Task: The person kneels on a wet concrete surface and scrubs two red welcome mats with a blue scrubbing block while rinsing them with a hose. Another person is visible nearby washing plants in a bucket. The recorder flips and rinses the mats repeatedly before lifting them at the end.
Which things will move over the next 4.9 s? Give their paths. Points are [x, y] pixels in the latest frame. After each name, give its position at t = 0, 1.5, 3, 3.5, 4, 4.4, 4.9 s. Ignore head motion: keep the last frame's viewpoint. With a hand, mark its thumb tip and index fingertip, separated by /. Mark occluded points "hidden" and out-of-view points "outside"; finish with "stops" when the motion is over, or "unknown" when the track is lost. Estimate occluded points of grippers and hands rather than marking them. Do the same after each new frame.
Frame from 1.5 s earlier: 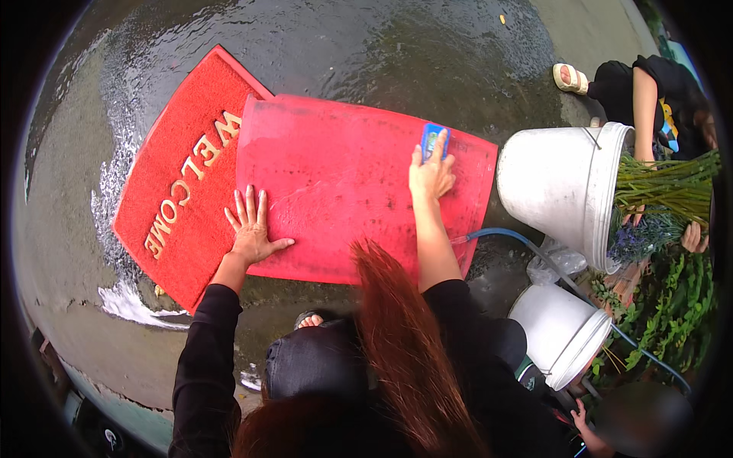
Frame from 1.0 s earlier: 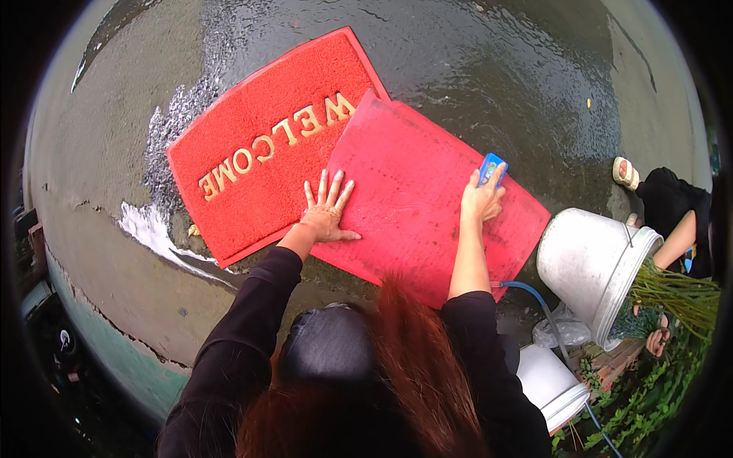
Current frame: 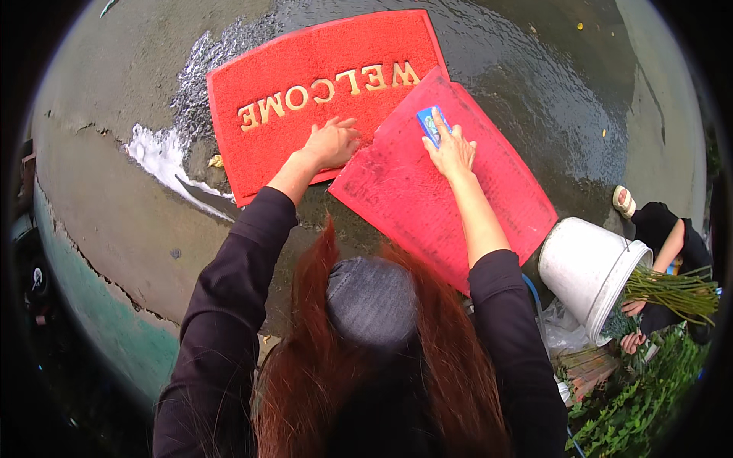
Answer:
blue scrubbing brush: [434, 126] [431, 124] [505, 224] [492, 175] [477, 113] [506, 143] [529, 243]
left hand: [359, 146]/[364, 127] [263, 330]/[269, 332] [370, 185]/[369, 146] unknown
right hand: [428, 142]/[438, 111] [411, 140]/[421, 115] [487, 223]/[508, 214] [472, 177]/[495, 166] [466, 124]/[487, 110] [477, 144]/[502, 135] [505, 230]/[529, 235]

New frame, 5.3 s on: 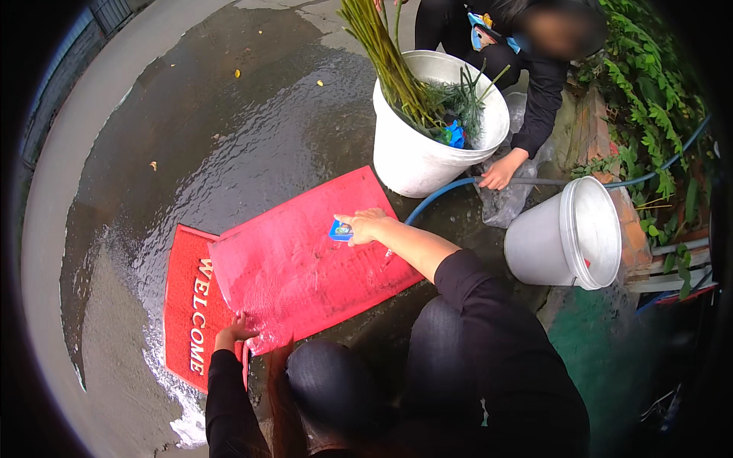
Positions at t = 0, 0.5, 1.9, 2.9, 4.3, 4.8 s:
blue scrubbing brush: [344, 230] [383, 233] [455, 267] stops
blue and grey hose: [481, 180] [481, 180] [543, 94] [561, 99] [582, 75] [559, 84]
left hand: [261, 329]/[245, 313] [353, 199]/[344, 185] [454, 118]/[454, 82] [373, 212]/[364, 197] [372, 227]/[365, 211] [366, 231]/[359, 215]
right hand: [355, 248]/[345, 218] [392, 254]/[391, 225] [526, 90]/[526, 86] [538, 90]/[542, 84] [558, 53]/[558, 52] [535, 70]/[538, 69]

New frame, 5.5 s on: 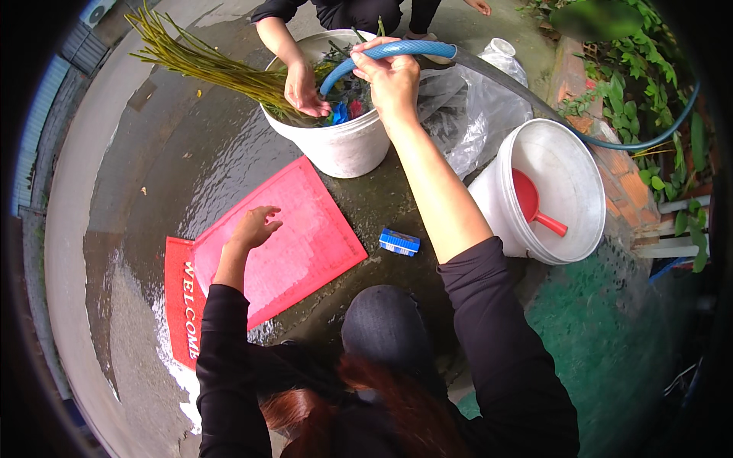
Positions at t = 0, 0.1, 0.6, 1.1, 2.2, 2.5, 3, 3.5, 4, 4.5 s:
blue and grey hose: [454, 52] [457, 52] [454, 57] [482, 65] [437, 116] [466, 88] [441, 76] [286, 215] [275, 253] [278, 246]
left hand: [279, 223]/[277, 209] [280, 223]/[278, 210] [286, 224]/[285, 211] [304, 185]/[304, 176] [333, 116]/[352, 119] [340, 120]/[362, 128] [231, 264]/[235, 262] [249, 239]/[257, 235] [229, 258]/[238, 251] [237, 264]/[241, 261]
right hand: [355, 55]/[363, 47] [359, 54]/[368, 47] [360, 58]/[369, 51] [389, 58]/[399, 50] [378, 121]/[391, 117] [383, 86]/[402, 81] [429, 78]/[453, 81] [250, 246]/[269, 229] [237, 292]/[248, 279] [239, 288]/[248, 274]

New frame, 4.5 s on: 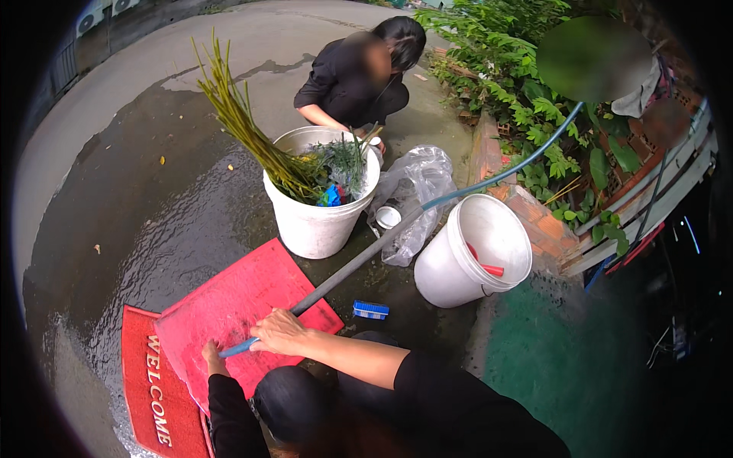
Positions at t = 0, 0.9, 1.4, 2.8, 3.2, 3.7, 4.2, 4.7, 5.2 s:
red welcome mat: [240, 321] [237, 337] [211, 333] [218, 289] [213, 295] stops
blue and grey hose: [298, 309] [288, 301] [361, 270] [356, 280] [323, 280] [336, 285] [241, 275] [316, 267] [305, 269]
left hand: [209, 339]/[212, 338] [195, 366]/[188, 376] [158, 306]/[164, 313] [255, 297]/[260, 297] [228, 309]/[250, 296] [243, 291]/[250, 282] [264, 308]/[251, 296] [238, 395]/[237, 389] [230, 419]/[228, 413]
right hand: [255, 349]/[264, 336] [242, 322]/[250, 310] [312, 285]/[324, 278] [308, 303]/[317, 293] [276, 300]/[286, 289] [231, 289]/[240, 279] [239, 280]/[250, 278] [215, 297]/[224, 283] [200, 290]/[207, 280]

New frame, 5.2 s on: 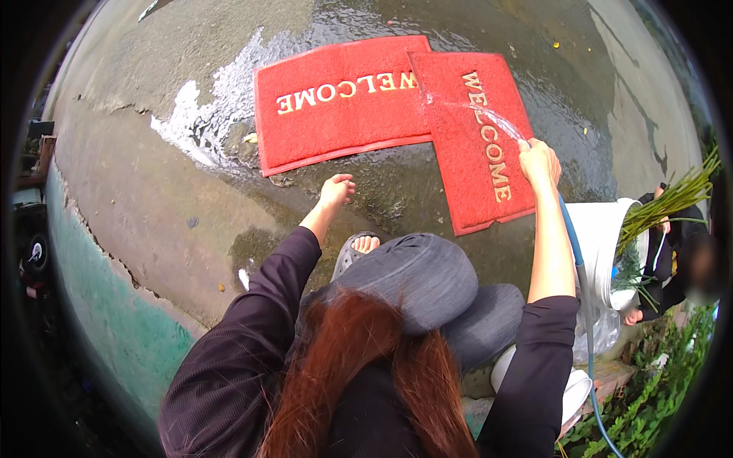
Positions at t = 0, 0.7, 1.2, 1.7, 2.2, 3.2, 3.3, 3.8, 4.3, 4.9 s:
red welcome mat: [346, 97] [345, 99] [339, 104] [341, 103] [345, 101] [345, 36] [327, 9] [255, 33] outside [494, 147]
blue and grey hose: [580, 263] [587, 248] [595, 242] [601, 335] [593, 234] [568, 299] [572, 312] [571, 323] [573, 336] [573, 334]
left hand: [346, 182]/[350, 177] [270, 161]/[259, 159] [266, 157]/[258, 158] [269, 155]/[265, 160] [260, 154]/[258, 155] outside outside unknown
right hand: [525, 141]/[531, 144] [541, 130]/[549, 135] [553, 126]/[560, 133] [560, 119]/[568, 126] [532, 108]/[542, 114] [529, 198]/[534, 205] [544, 204]/[547, 212] [554, 227]/[556, 233] [554, 238]/[558, 242] [561, 236]/[563, 243]

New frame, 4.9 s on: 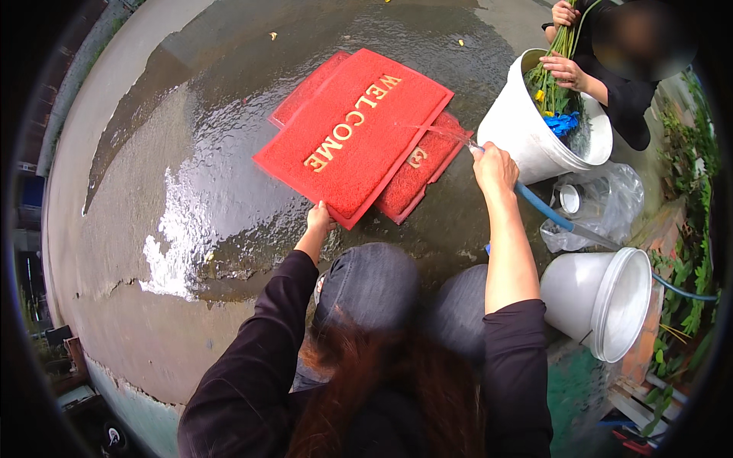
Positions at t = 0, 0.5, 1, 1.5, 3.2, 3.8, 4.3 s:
blue and grey hose: [570, 227] [566, 202] [549, 195] [517, 202] [554, 198] [527, 199] [551, 204]
left hand: [324, 201]/[328, 203] [310, 213]/[315, 212] [319, 223]/[325, 223] [296, 166]/[303, 165] [340, 205]/[338, 193] [328, 206]/[326, 201] [322, 214]/[321, 208]
right hand: [476, 149]/[486, 154] [465, 106]/[475, 112] [427, 124]/[439, 128] [364, 168]/[377, 170] [448, 110]/[458, 115] [389, 146]/[401, 149] [442, 122]/[453, 128]

